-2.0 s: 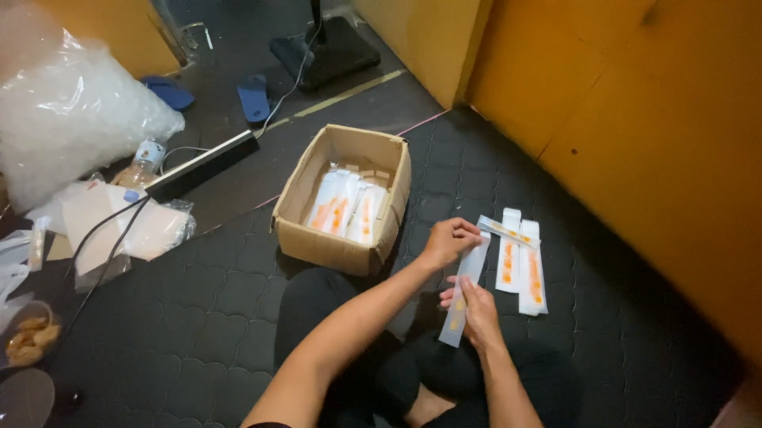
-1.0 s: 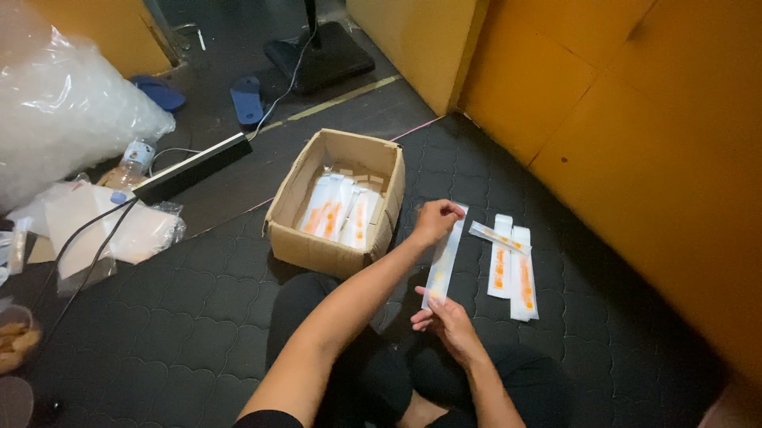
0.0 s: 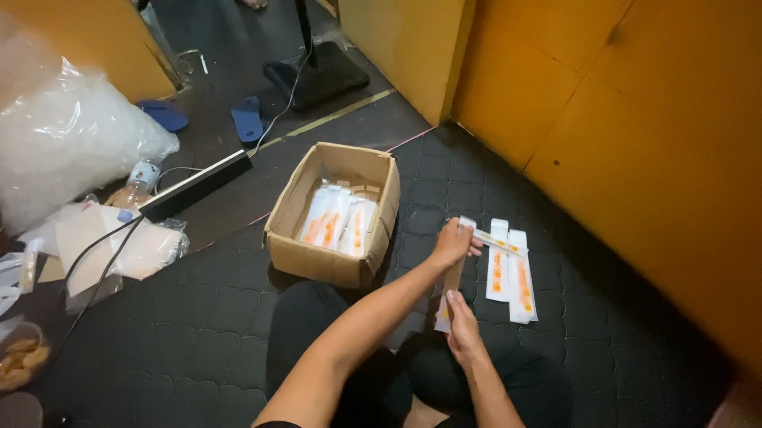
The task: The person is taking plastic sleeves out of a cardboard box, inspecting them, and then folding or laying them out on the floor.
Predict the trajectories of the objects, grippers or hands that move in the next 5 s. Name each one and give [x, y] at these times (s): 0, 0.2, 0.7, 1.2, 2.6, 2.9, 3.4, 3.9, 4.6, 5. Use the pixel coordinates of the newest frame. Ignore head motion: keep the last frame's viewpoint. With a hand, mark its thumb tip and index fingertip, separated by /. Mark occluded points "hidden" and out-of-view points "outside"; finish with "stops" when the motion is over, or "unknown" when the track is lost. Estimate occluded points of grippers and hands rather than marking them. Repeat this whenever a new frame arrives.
clear plastic sleeve with orange print: [454, 276] [453, 275] [449, 277] [446, 285] [449, 275] [461, 273] [481, 263] [497, 256] [526, 250] [508, 245]
narrow folded plastic sleeve with orange print: [497, 244] [497, 244] [497, 244] [497, 244] [497, 244] [497, 244] [497, 244] [482, 228] [492, 239] [478, 214]
left hand: [468, 229]/[469, 231] [464, 228]/[471, 233] [461, 227]/[471, 233] [461, 230]/[470, 236] [453, 221]/[465, 227] [454, 222]/[456, 226] [482, 213]/[482, 217] [474, 224]/[475, 220] [475, 234]/[474, 231] [455, 223]/[456, 215]
right hand: [452, 294]/[440, 292] [448, 294]/[438, 292] [440, 298]/[427, 297] [453, 280]/[440, 277] [443, 321]/[436, 311] [469, 319]/[463, 312] [482, 269]/[494, 262] [505, 241]/[506, 231] [529, 240]/[544, 226] [511, 241]/[516, 222]

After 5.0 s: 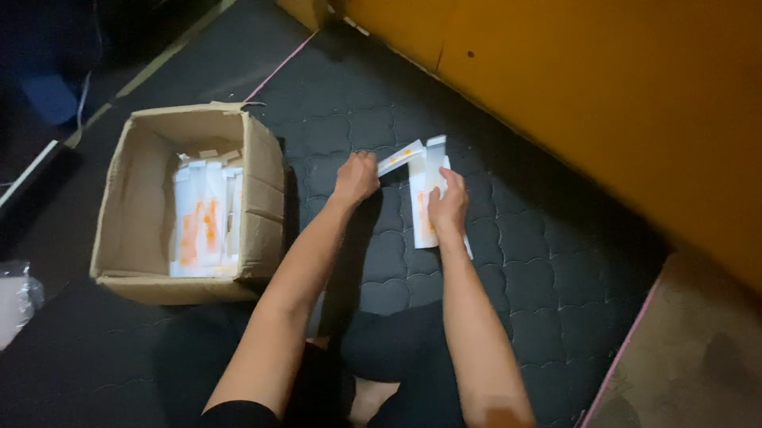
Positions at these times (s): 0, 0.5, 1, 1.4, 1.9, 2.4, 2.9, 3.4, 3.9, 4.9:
narrow folded plastic sleeve with orange print: [395, 160] [393, 159] [421, 169] [429, 178] stops
clear plastic sleeve with orange print: [233, 216] [233, 216] [233, 216] [233, 216] [233, 216] hidden hidden hidden [275, 208] [222, 177]
left hand: [371, 178]/[370, 167] [373, 181]/[369, 169] [397, 168]/[396, 166] [406, 181]/[407, 169] [392, 189]/[388, 170] [210, 180]/[206, 178] [219, 217]/[216, 211] [236, 220]/[239, 209] [234, 217]/[230, 196] [197, 208]/[201, 201]
right hand: [436, 193]/[439, 169] [425, 203]/[428, 183] [399, 210]/[410, 189] [391, 209]/[400, 192] [396, 206]/[401, 189] [288, 224]/[284, 218] [222, 226]/[224, 220] [257, 237]/[264, 229] [251, 222]/[259, 216] [212, 171]/[221, 169]

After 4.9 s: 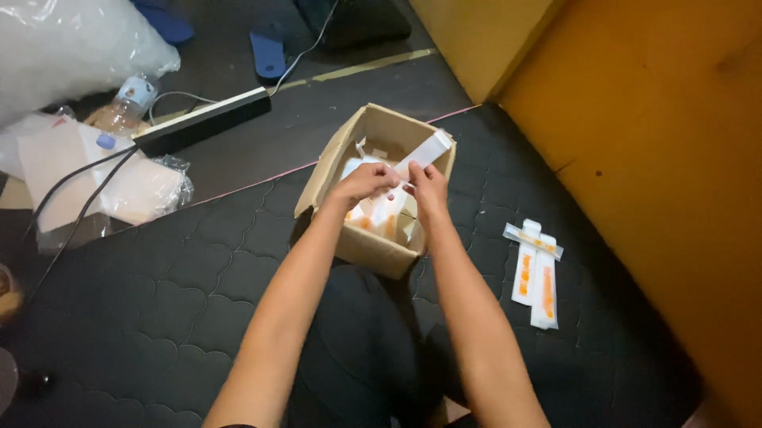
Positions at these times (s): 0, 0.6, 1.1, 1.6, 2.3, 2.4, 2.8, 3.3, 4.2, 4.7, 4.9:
clear plastic sleeve with orange print: [402, 170] [505, 244] [504, 275] [514, 268] [514, 273] [510, 276] [502, 280] [502, 281] [499, 282] [514, 287] [509, 295]
left hand: [394, 184]/[394, 180] [477, 247]/[475, 243] [459, 255]/[463, 247] [470, 250]/[471, 249] [472, 258]/[464, 227] [469, 259]/[469, 254] [461, 259]/[459, 261] [460, 262]/[457, 262] [456, 261]/[454, 262] [468, 289]/[467, 285] [475, 322]/[477, 319]
right hand: [412, 163]/[412, 165] [530, 242]/[532, 246] [553, 294]/[552, 293] [564, 287]/[562, 285] [556, 294]/[572, 284] [554, 298]/[566, 289] [546, 299]/[549, 296] [548, 300]/[552, 296] [544, 301]/[547, 300] [555, 288]/[556, 289] [554, 265]/[550, 265]

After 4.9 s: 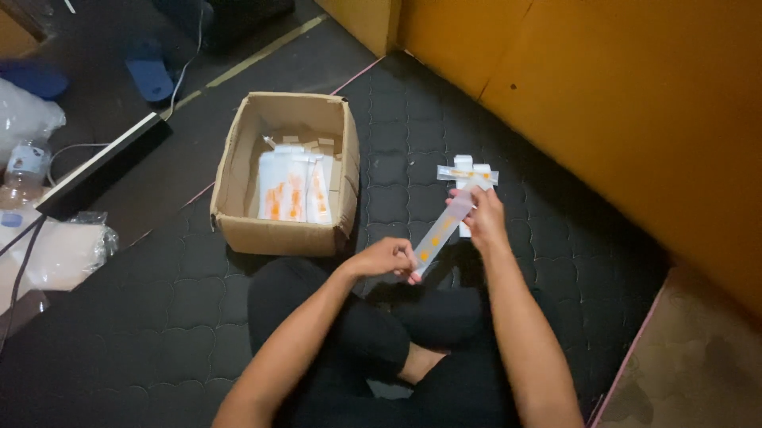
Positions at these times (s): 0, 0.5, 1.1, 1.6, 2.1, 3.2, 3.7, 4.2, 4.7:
clear plastic sleeve with orange print: [443, 229] [431, 224] [426, 219] [422, 212] [422, 217] [433, 210] [438, 213] [424, 228] [424, 226]
left hand: [413, 266]/[415, 262] [419, 199]/[422, 196] [428, 170]/[446, 176] [418, 158]/[434, 165] [421, 165]/[435, 171] [409, 166]/[410, 165] [384, 208]/[388, 207] [372, 217]/[377, 216] [372, 219]/[377, 215]
right hand: [477, 185]/[476, 186] [431, 188]/[426, 193] [429, 206]/[423, 208] [422, 256]/[409, 254] [419, 260]/[409, 256] [465, 247]/[457, 245] [490, 214]/[486, 218] [474, 231]/[470, 226] [475, 230]/[470, 224]

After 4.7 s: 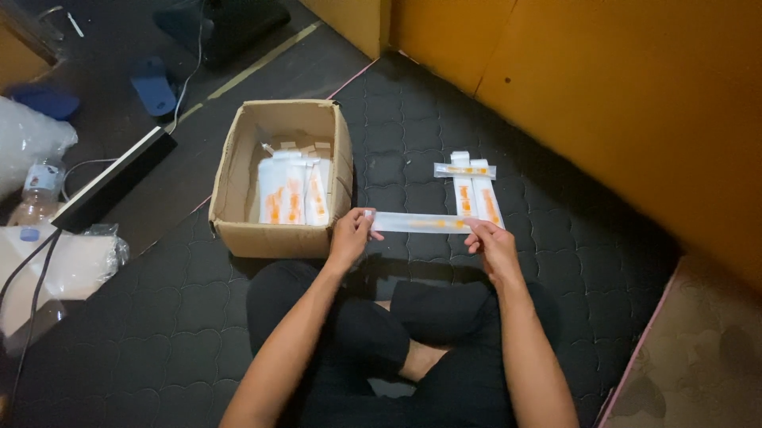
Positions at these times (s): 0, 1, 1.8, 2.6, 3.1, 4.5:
left hand: [371, 218]/[376, 214] [377, 219]/[379, 215] [376, 221]/[376, 221] [377, 221]/[377, 221] [380, 224]/[381, 225] [390, 243]/[390, 239]
right hand: [473, 225]/[468, 219] [471, 225]/[480, 213] [475, 226]/[479, 223] [454, 227]/[456, 232] [401, 226]/[402, 233] [477, 204]/[479, 206]

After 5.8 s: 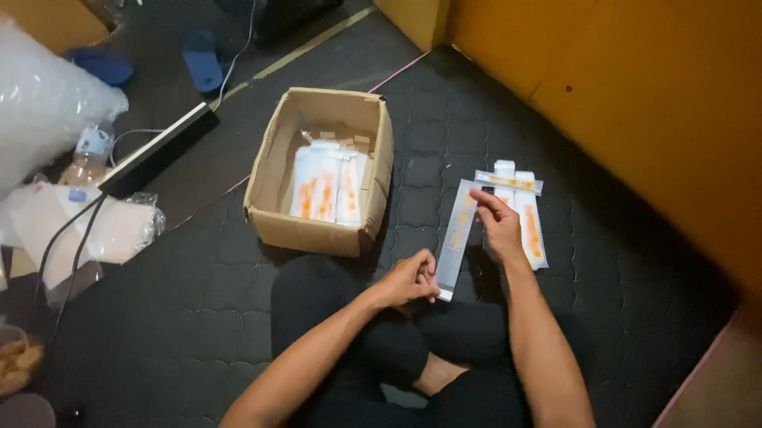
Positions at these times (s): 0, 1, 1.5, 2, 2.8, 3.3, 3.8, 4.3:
clear plastic sleeve with orange print: [456, 240] [465, 241] [450, 204] [449, 211] [445, 217] [460, 243] [465, 220] [456, 196]
left hand: [439, 295]/[433, 274] [446, 296]/[466, 275] [453, 166]/[449, 162] [455, 165]/[450, 171] [446, 173]/[443, 179] [472, 218]/[467, 220] [474, 173]/[469, 175] [457, 147]/[455, 151]
right hand: [477, 209]/[471, 191] [469, 217]/[475, 198] [447, 250]/[451, 247] [447, 256]/[448, 259] [443, 255]/[443, 257] [470, 218]/[450, 229] [463, 229]/[445, 230] [459, 237]/[446, 228]

